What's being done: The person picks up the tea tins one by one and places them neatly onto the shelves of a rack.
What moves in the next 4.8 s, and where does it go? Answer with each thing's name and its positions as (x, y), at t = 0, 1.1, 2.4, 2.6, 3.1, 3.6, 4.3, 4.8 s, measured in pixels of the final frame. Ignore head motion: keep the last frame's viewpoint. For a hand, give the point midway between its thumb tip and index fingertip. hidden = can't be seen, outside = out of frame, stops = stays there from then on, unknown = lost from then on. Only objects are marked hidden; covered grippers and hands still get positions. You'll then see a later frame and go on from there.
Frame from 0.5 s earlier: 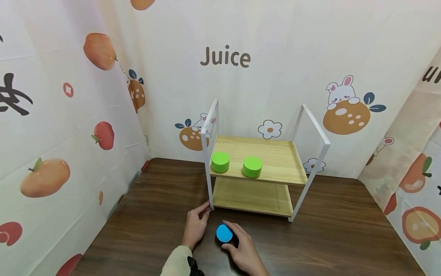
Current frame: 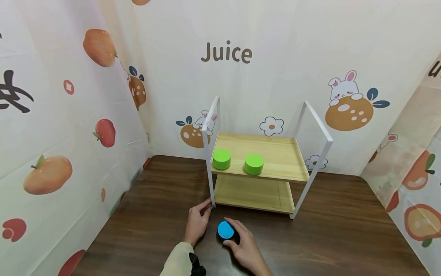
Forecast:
black tea tin with blue lid: (225, 231) (227, 230) (225, 232) (225, 232) (226, 232) (237, 223) (265, 197) (286, 176)
right hand: (223, 230) (224, 229) (222, 231) (222, 231) (223, 231) (235, 223) (264, 198) (285, 174)

